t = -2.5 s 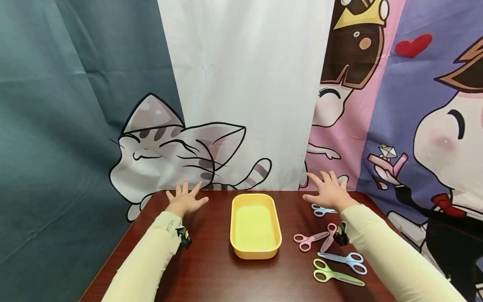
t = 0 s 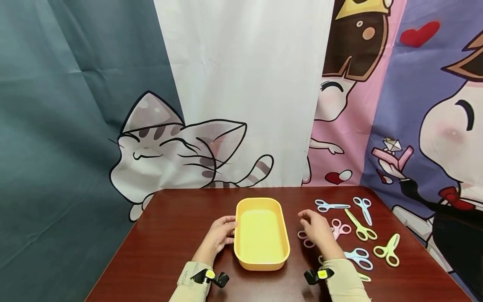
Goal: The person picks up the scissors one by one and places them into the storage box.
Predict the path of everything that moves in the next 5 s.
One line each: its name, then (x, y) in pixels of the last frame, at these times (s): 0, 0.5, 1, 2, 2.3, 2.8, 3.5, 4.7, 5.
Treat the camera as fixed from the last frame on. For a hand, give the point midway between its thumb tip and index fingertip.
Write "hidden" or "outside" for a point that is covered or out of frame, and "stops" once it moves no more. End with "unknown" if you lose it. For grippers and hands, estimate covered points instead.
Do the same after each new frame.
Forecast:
pink scissors: (307, 237) (313, 235) (312, 232) (290, 207) (270, 205) (255, 211) (252, 216) (254, 219) (254, 219)
right hand: (300, 222) (317, 234) (318, 235) (297, 210) (277, 208) (263, 211) (259, 216) stops

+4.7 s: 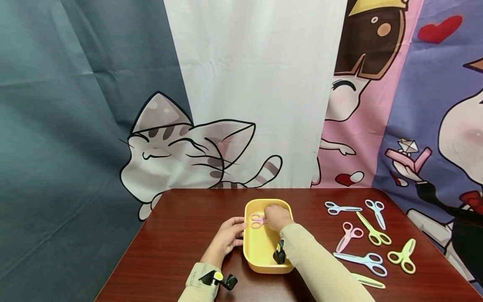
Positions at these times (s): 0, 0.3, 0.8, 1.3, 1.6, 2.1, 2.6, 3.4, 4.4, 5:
light blue scissors: (365, 261) (365, 261) (365, 261) (365, 261) (365, 261) (365, 261) (366, 268) (348, 242) (273, 225) (271, 228)
right hand: (268, 221) (267, 220) (272, 209) (309, 202) (337, 210) (356, 244) (361, 263) (340, 238) (275, 225) (271, 230)

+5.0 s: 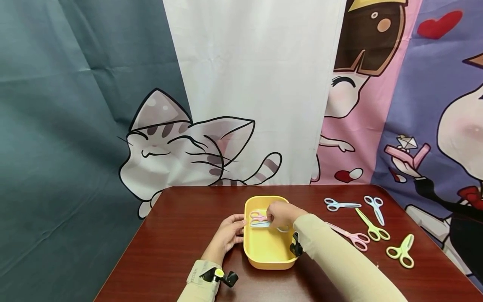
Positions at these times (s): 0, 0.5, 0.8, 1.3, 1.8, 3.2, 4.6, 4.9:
light blue scissors: (271, 225) (271, 225) (272, 224) (276, 227) (264, 232) stops
light green scissors: (352, 276) (352, 276) (352, 276) (352, 276) (352, 276) (349, 271) (270, 231) (268, 236)
right hand: (271, 227) (273, 228) (272, 229) (274, 227) (289, 213) (359, 277) (279, 232) (276, 233)

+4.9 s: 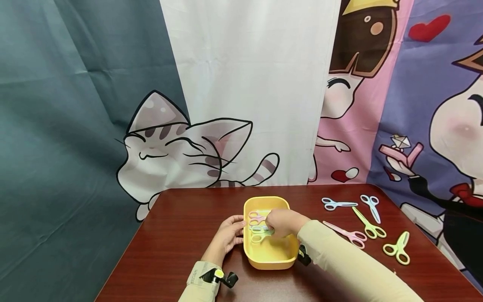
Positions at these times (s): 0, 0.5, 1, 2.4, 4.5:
right hand: (275, 233) (274, 237) (274, 238) (335, 203) unknown

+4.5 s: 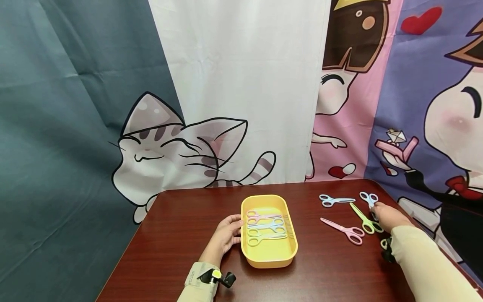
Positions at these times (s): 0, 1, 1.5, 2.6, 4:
light blue scissors: hidden (380, 209) (373, 208) (270, 221) (265, 251)

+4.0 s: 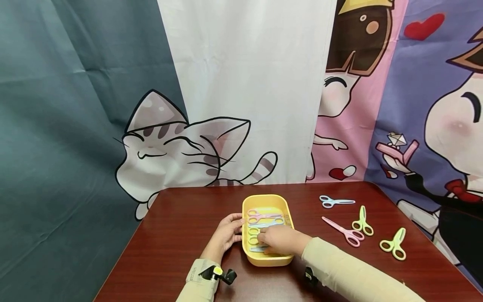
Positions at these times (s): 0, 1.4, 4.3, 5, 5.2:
light green scissors: (396, 242) (396, 242) (388, 232) (349, 213) (338, 213)
right hand: (263, 251) (294, 209) (387, 220) (347, 207) (335, 206)

